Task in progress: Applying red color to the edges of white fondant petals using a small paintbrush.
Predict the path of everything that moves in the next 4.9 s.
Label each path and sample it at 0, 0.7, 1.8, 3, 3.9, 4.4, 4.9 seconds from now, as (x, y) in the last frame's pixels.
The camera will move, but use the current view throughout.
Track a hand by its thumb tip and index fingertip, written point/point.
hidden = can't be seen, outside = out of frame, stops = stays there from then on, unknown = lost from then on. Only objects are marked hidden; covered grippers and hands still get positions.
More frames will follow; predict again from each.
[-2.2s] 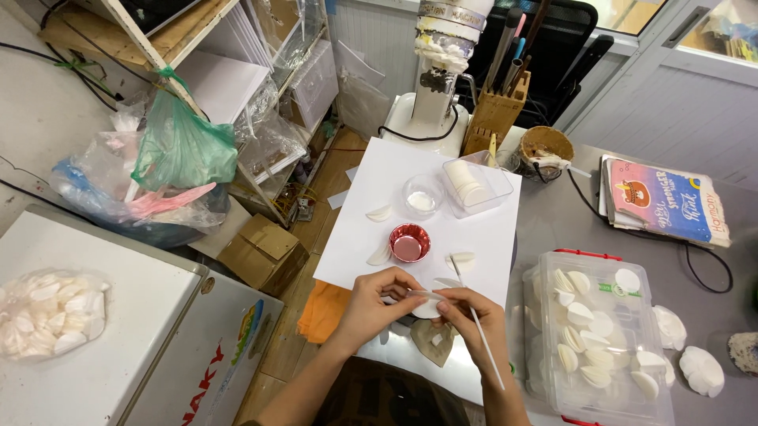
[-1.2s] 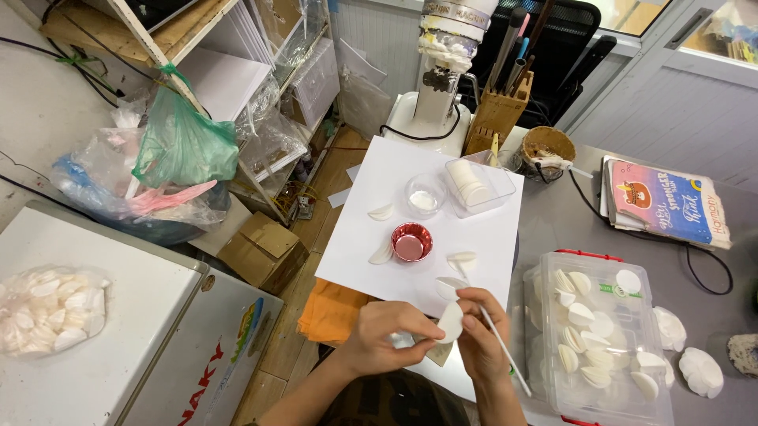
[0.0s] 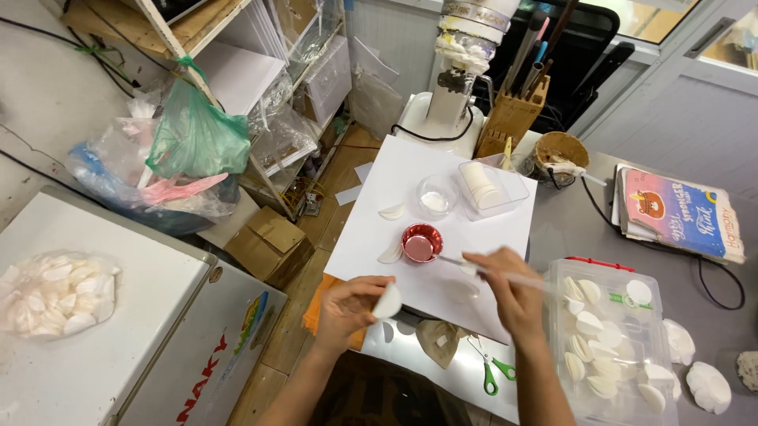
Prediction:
thin white paintbrush: (497, 273) (511, 263) (454, 361) (420, 311) (413, 316) (432, 333) (445, 326)
white folded fondant petal: (387, 302) (383, 302) (390, 310) (383, 292) (391, 290) (404, 312) (402, 310)
white folded fondant petal: (391, 252) (391, 252) (391, 252) (398, 302) hidden hidden hidden
left hand: (375, 317)/(382, 289) (362, 310)/(387, 290) (373, 319)/(389, 293) (372, 305)/(377, 283) (381, 300)/(388, 284) (398, 314)/(398, 303) (399, 310)/(394, 300)
right hand: (492, 271)/(472, 253) (463, 260)/(457, 262) (401, 328)/(414, 318) (409, 307)/(404, 302) (403, 297)/(398, 294) (409, 319)/(414, 308) (409, 323)/(413, 301)

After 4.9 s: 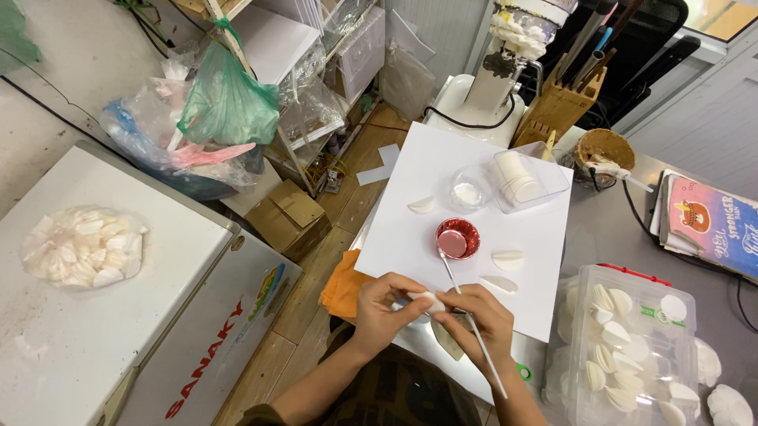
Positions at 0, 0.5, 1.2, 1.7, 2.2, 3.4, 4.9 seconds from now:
thin white paintbrush: (473, 324) (496, 244) (524, 314) (518, 334) (528, 322) (558, 376) (531, 378)
white folded fondant petal: (429, 302) (426, 293) (432, 294) (429, 292) (431, 295) (529, 343) (500, 340)
left hand: (425, 302)/(421, 291) (417, 294)/(418, 278) (426, 290)/(434, 277) (422, 288)/(429, 275) (423, 290)/(432, 277) (491, 294)/(495, 285) (491, 333)/(491, 319)
right hand: (435, 316)/(441, 295) (469, 237)/(472, 234) (495, 301)/(486, 292) (482, 327)/(473, 322) (492, 305)/(482, 301) (536, 349)/(536, 345) (491, 349)/(505, 351)

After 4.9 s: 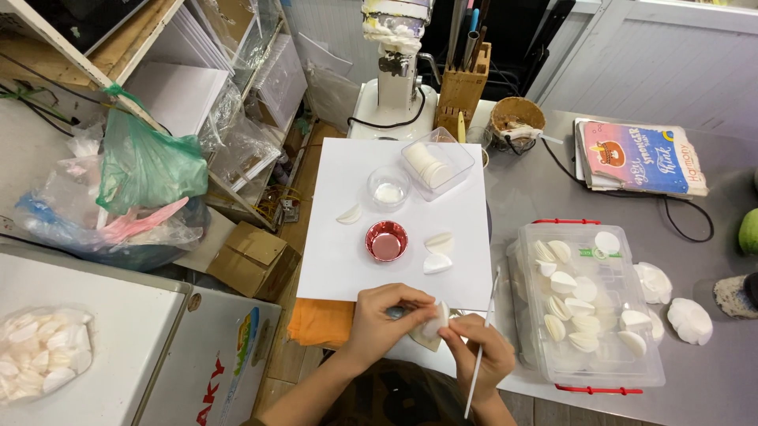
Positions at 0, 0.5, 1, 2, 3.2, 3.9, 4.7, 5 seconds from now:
thin white paintbrush: (482, 343) (465, 340) (471, 318) (478, 318) (477, 231) (473, 293) (471, 310) (484, 297)
white folded fondant petal: (439, 318) (422, 325) (427, 316) (442, 312) hidden (423, 249) stops
white folded fondant petal: (439, 241) (439, 241) (439, 241) (439, 241) (439, 241) (422, 295) (414, 305) (419, 288)
left hand: (432, 314)/(428, 300) (430, 318)/(429, 306) (437, 335)/(433, 299) (440, 351)/(446, 291) (406, 306)/(405, 290) (411, 288)/(406, 276) (406, 300)/(397, 291) (391, 279)/(394, 273)
right hand: (442, 328)/(453, 325) (417, 343)/(435, 312) (442, 317)/(443, 313) (460, 326)/(463, 321) (457, 245)/(458, 221) (433, 293)/(438, 284) (435, 310)/(434, 303) (445, 287)/(445, 276)

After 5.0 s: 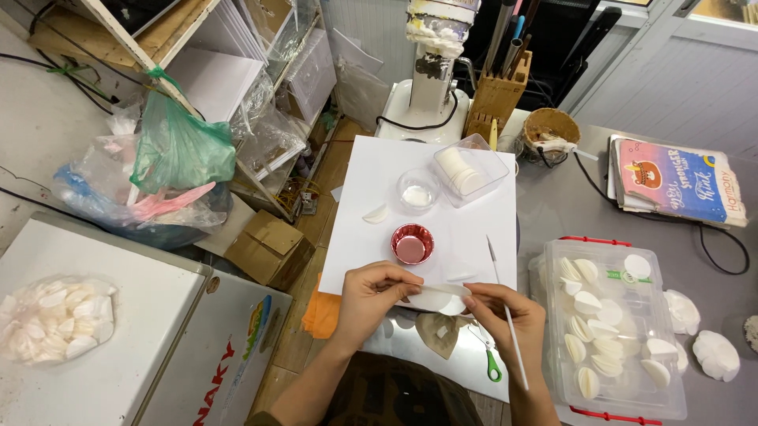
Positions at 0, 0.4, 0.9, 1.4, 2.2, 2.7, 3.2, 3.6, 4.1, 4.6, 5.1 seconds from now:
thin white paintbrush: (508, 314) (500, 306) (499, 312) (498, 314) (489, 298) (492, 307) (495, 302) (497, 298) (499, 308) (464, 299) (430, 222)
white folded fondant petal: (439, 298) (435, 298) (438, 306) (442, 309) (432, 282) (444, 290) (454, 322) (456, 294) (440, 305) (401, 304) (369, 281)
left hand: (414, 286)/(417, 281) (416, 287)/(418, 272) (422, 299)/(423, 288) (425, 308)/(423, 300) (434, 272)/(434, 263) (428, 281)/(443, 270) (436, 311)/(440, 309) (448, 329)/(447, 319) (431, 332)/(424, 301) (392, 324)/(394, 295) (354, 290)/(368, 268)
right hand: (468, 300)/(468, 288) (463, 298)/(464, 288) (461, 306)/(463, 294) (464, 306)/(462, 297) (452, 290)/(449, 282) (463, 288)/(457, 275) (486, 307)/(467, 312) (463, 297)/(467, 282) (459, 303)/(462, 288) (447, 300)/(437, 275) (409, 226)/(417, 229)

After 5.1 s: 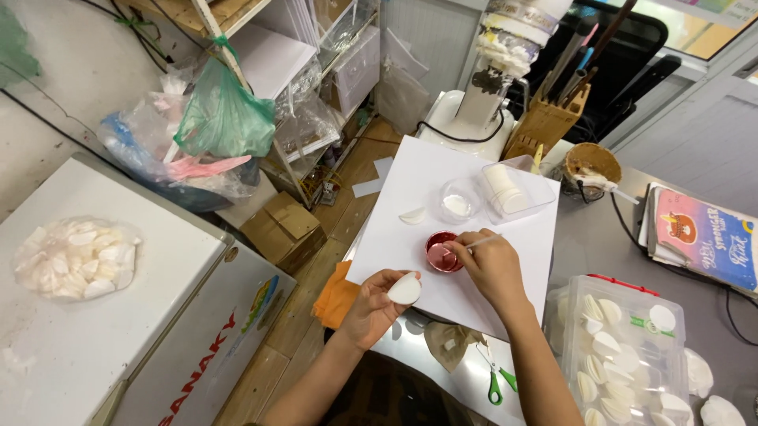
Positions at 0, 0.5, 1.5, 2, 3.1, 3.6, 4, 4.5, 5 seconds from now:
thin white paintbrush: (474, 244) (528, 341) (527, 322) (397, 264) (468, 365) (472, 358) (472, 353) (484, 364) (484, 357)
white folded fondant petal: (412, 217) (412, 217) (412, 217) hidden (431, 329) (432, 322) (436, 322) (448, 334) (436, 323)
white folded fondant petal: (404, 289) (433, 314) (418, 305) (358, 293) (426, 326) hidden hidden hidden hidden
left hand: (387, 294)/(402, 276) (417, 321)/(434, 301) (404, 316)/(412, 289) (351, 310)/(351, 282) (412, 340)/(425, 314) (422, 331)/(428, 313) (419, 316)/(433, 312) (442, 334)/(447, 323) (439, 328)/(434, 322)
right hand: (452, 243)/(458, 247) (508, 341)/(476, 331) (464, 284)/(459, 267) (379, 274)/(397, 231) (439, 350)/(445, 345) (442, 338)/(450, 343) (444, 329)/(445, 327) (454, 335)/(459, 335) (446, 336)/(454, 321)

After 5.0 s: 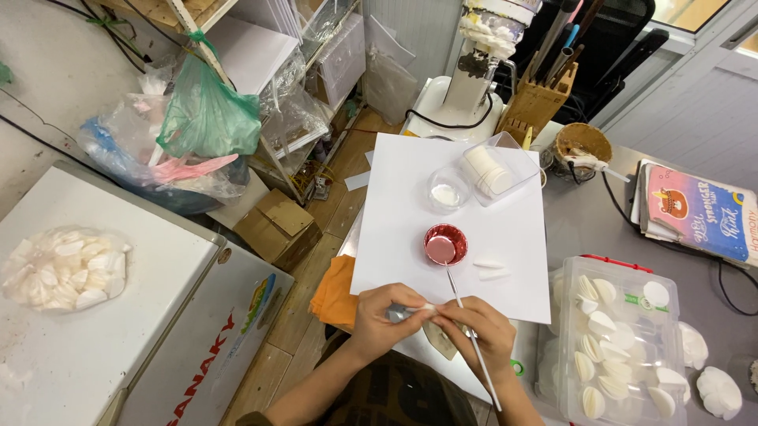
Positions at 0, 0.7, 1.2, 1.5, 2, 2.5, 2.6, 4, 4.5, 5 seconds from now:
thin white paintbrush: (474, 338) (486, 251) (506, 308) (503, 318) (507, 316) (529, 354) (508, 333) (550, 350) (548, 349) (539, 353)
white folded fondant petal: (425, 309) (411, 280) (417, 293) (416, 291) (417, 295) (422, 295) (431, 313) (523, 303) stops
left hand: (428, 313)/(423, 308) (407, 283)/(412, 264) (411, 291)/(419, 274) (408, 289)/(416, 272) (410, 293)/(418, 276) (413, 289)/(424, 274) (425, 307)/(438, 292) (512, 294)/(501, 296) (510, 304)/(499, 305) (515, 317)/(508, 313)
right hand: (435, 321)/(442, 306) (457, 251)/(458, 245) (466, 297)/(463, 285) (463, 308)/(460, 296) (466, 306)/(464, 294) (470, 335)/(461, 324) (471, 325)/(465, 305) (521, 316)/(520, 316) (516, 312)/(515, 312) (512, 314)/(511, 313)

